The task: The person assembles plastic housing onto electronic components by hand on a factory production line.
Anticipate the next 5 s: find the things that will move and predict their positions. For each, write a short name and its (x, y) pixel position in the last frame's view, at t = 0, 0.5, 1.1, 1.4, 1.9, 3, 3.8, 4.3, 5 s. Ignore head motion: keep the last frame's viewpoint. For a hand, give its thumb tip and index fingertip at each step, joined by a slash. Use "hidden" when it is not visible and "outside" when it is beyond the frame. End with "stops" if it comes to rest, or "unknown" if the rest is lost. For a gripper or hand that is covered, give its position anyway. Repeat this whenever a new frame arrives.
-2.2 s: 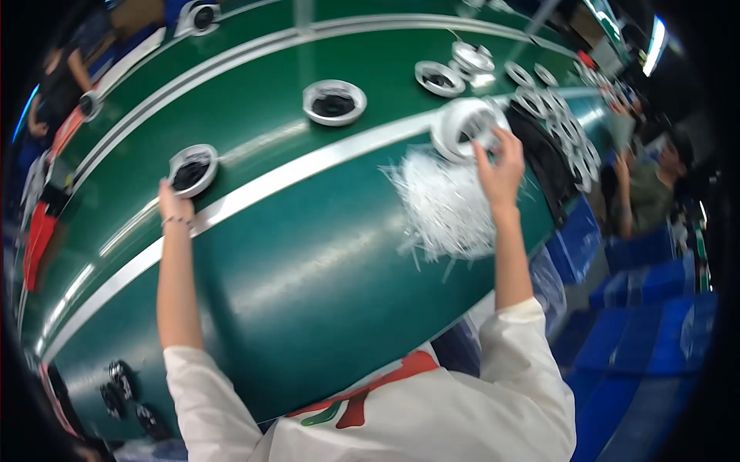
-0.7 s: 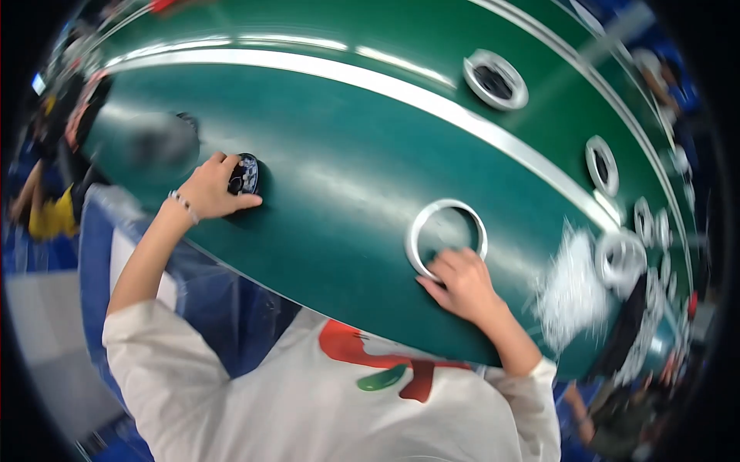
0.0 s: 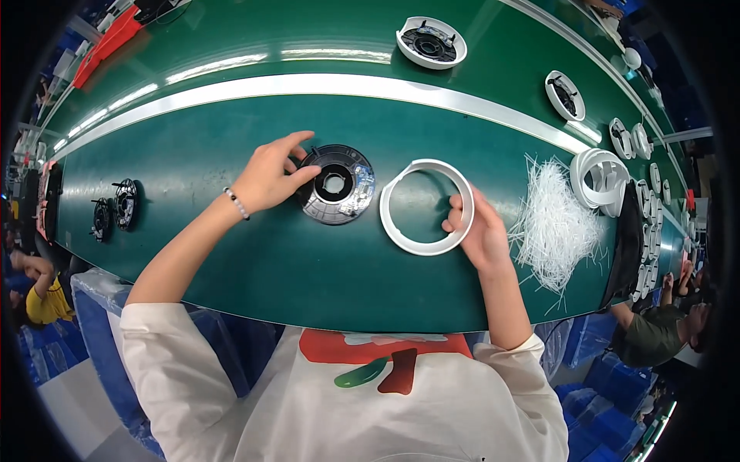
white plastic housing ring: (427, 207) (452, 185) (461, 168) (437, 149) (328, 152) (320, 162) (324, 167) (318, 163) (300, 164)
black disc with circuit board: (334, 184) (372, 182) (365, 150) (381, 156) (302, 169) (307, 161) (310, 163) (311, 161) (295, 162)
left hand: (315, 172)/(312, 138) (372, 169)/(372, 159) (372, 147)/(365, 136) (384, 160)/(378, 125) (297, 130)/(351, 134) (297, 134)/(339, 130) (297, 139)/(333, 134) (280, 128)/(341, 127) (283, 146)/(317, 135)
right hand: (483, 193)/(463, 179) (465, 235)/(459, 154) (471, 200)/(464, 122) (444, 176)/(461, 106) (334, 194)/(366, 100) (332, 210)/(331, 108) (339, 206)/(325, 113) (335, 211)/(328, 113) (317, 211)/(317, 117)

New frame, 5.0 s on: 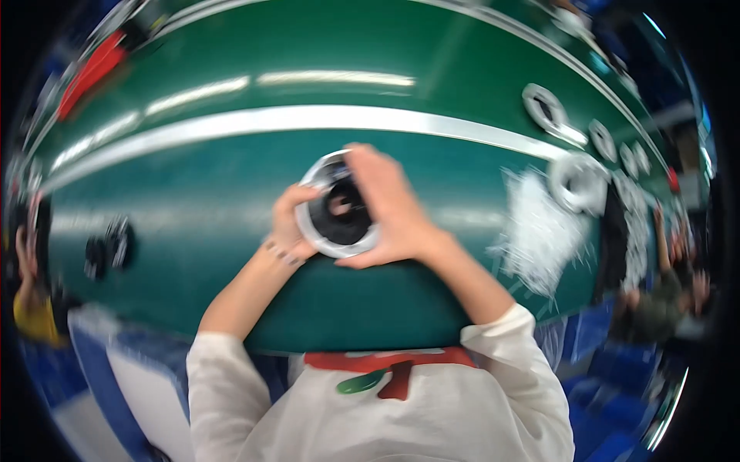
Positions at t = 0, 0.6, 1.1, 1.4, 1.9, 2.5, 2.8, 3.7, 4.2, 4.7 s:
white plastic housing ring: (340, 203) (348, 38) (443, 80) stops
black disc with circuit board: (340, 203) (346, 39) (442, 81) stops
white plastic housing ring: hidden (565, 162) (597, 165) (339, 292) (325, 304) (273, 238) (201, 277) (219, 279) (240, 281) (227, 240)
black disc with circuit board: (119, 243) (119, 243) (119, 243) (107, 239) (168, 179) (292, 178) (236, 236) (228, 268) (242, 277) (222, 248)
left hand: (311, 178)/(346, 166) (297, 45)/(303, 48) (107, 243)/(90, 215) (121, 245)/(98, 226) (180, 165)/(180, 161) (302, 195)/(300, 162) (226, 178)/(289, 161) (220, 179)/(289, 172) (222, 187)/(300, 175) (238, 196)/(276, 168)
right hand: (350, 253)/(357, 148) (568, 150)/(586, 144) (583, 153)/(582, 139) (406, 252)/(377, 227) (366, 287)/(379, 182) (332, 199)/(400, 134) (273, 260)/(340, 139) (267, 279)/(288, 158) (274, 275)/(313, 159) (257, 256)/(302, 153)

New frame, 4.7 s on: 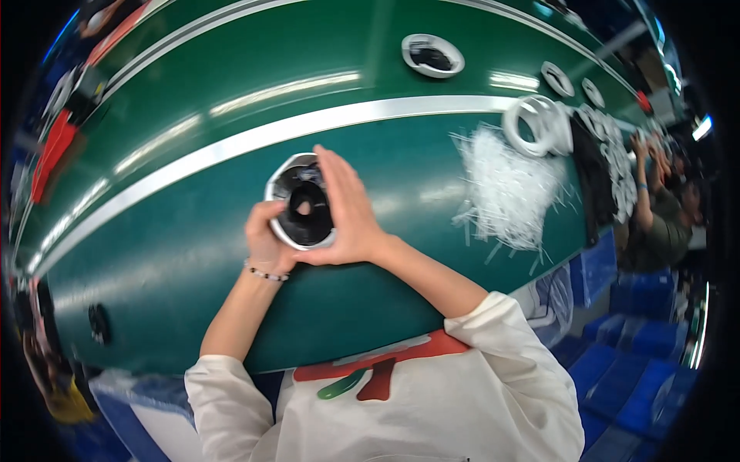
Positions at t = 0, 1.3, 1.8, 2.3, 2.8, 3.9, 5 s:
white plastic housing ring: (304, 202) (497, 54) stops
black disc with circuit board: (304, 204) (497, 54) stops
white plastic housing ring: (533, 125) hidden (343, 232) (335, 236) (330, 228) (277, 144) (252, 215)
black disc with circuit board: (98, 323) (114, 315) (118, 292) (125, 289) (110, 251) (218, 191) (229, 228)
left hand: (277, 198)/(303, 171) (118, 324)/(101, 333) (118, 309)/(96, 303) (117, 296)/(110, 297) (106, 253)/(108, 253) (237, 183)/(257, 163) (219, 200)/(263, 176)

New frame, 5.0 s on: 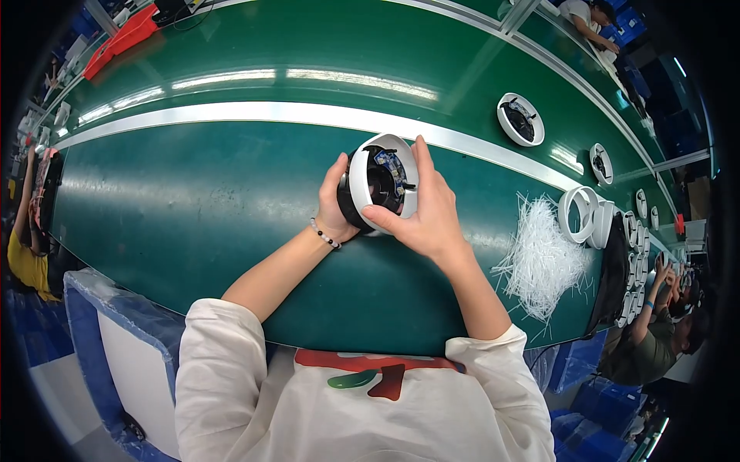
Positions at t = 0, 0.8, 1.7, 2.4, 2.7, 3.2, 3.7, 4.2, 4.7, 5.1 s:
white plastic housing ring: (383, 182) (403, 196) (427, 197) (426, 205) (430, 201) (433, 112) (484, 90) stops
black disc with circuit board: (373, 185) (397, 200) (427, 200) (425, 209) (429, 203) (434, 114) (483, 92) stops
black disc with circuit board: (133, 427) (133, 427) (133, 427) (133, 427) (133, 427) (133, 427) (133, 427) (133, 427) (150, 441) (163, 383)
left hand: (342, 151)/(391, 152) (363, 159)/(408, 161) (381, 156)/(434, 163) (377, 153)/(429, 160) (399, 171)/(432, 166) (373, 83)/(391, 82) (352, 37)/(337, 37) (85, 407)/(82, 400) (164, 450)/(146, 444) (112, 425)/(102, 414)
right hand: (367, 213)/(420, 140) (390, 249)/(421, 144) (407, 231)/(445, 154) (401, 247)/(438, 153) (399, 243)/(440, 156) (462, 250)/(525, 211) (507, 322)/(551, 308) (443, 341)/(475, 310) (393, 308)/(395, 275) (401, 328)/(427, 302)

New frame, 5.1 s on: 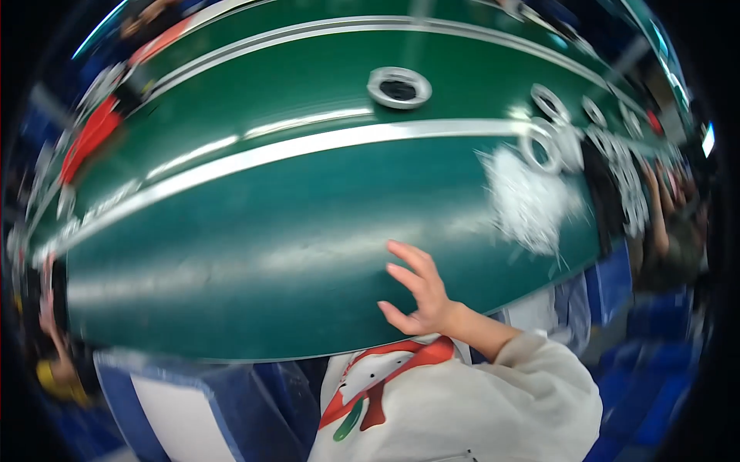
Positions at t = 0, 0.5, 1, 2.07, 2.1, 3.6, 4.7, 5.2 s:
white plastic housing ring: (541, 148) (541, 148) (537, 151) (358, 221) (360, 220) (232, 228) (306, 155) (317, 104)
black disc with circuit board: (203, 425) (280, 213) (295, 217) (272, 192) (277, 189) (246, 227) (308, 157) (317, 106)
left hand: outside/(143, 459) (259, 241)/(254, 216) (287, 210)/(262, 188) (275, 208)/(258, 196) (277, 208)/(259, 196) (197, 220)/(233, 196) (277, 143)/(298, 135) (291, 96)/(291, 105)
right hand: (387, 296)/(392, 260) (541, 219)/(550, 207) (516, 122)/(525, 133) (365, 257)/(354, 173) (367, 256)/(353, 175) (232, 265)/(230, 183) (321, 201)/(344, 133) (496, 161)/(505, 163)

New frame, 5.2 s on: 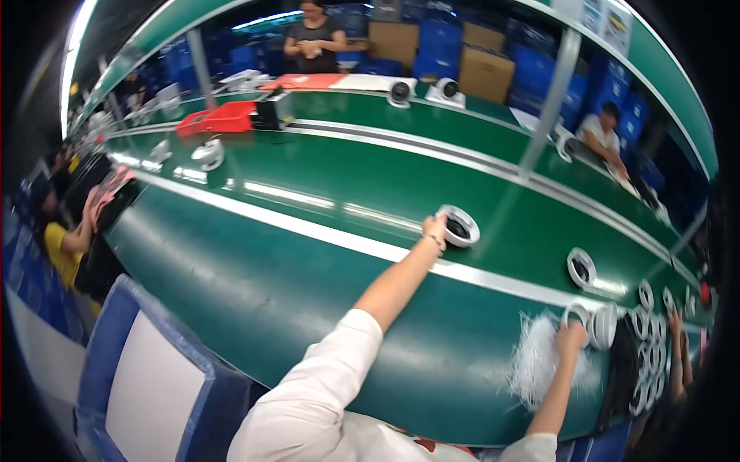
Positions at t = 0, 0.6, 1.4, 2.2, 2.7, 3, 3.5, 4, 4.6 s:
white plastic housing ring: (458, 225) (516, 247) stops
black disc with circuit board: (457, 226) (516, 248) stops
white plastic housing ring: (577, 323) (370, 310) (325, 320) (385, 320) (392, 332) (401, 336) (408, 323) (432, 272) (406, 294)
black disc with circuit board: hidden hidden outside (266, 263) (397, 233) (429, 232) (386, 235) (408, 275) (393, 301)
left hand: (443, 208)/(435, 213) (126, 298)/(123, 276) outside (239, 241)/(243, 246) (392, 249)/(394, 222) (435, 249)/(433, 220) (391, 248)/(384, 220) (397, 279)/(418, 263) (378, 267)/(406, 270)
right hand: (563, 325)/(568, 328) (371, 344)/(373, 342) (332, 359)/(327, 285) (413, 344)/(401, 282) (397, 361)/(399, 347) (403, 355)/(415, 330) (399, 342)/(424, 285) (416, 295)/(461, 243) (396, 331)/(430, 258)

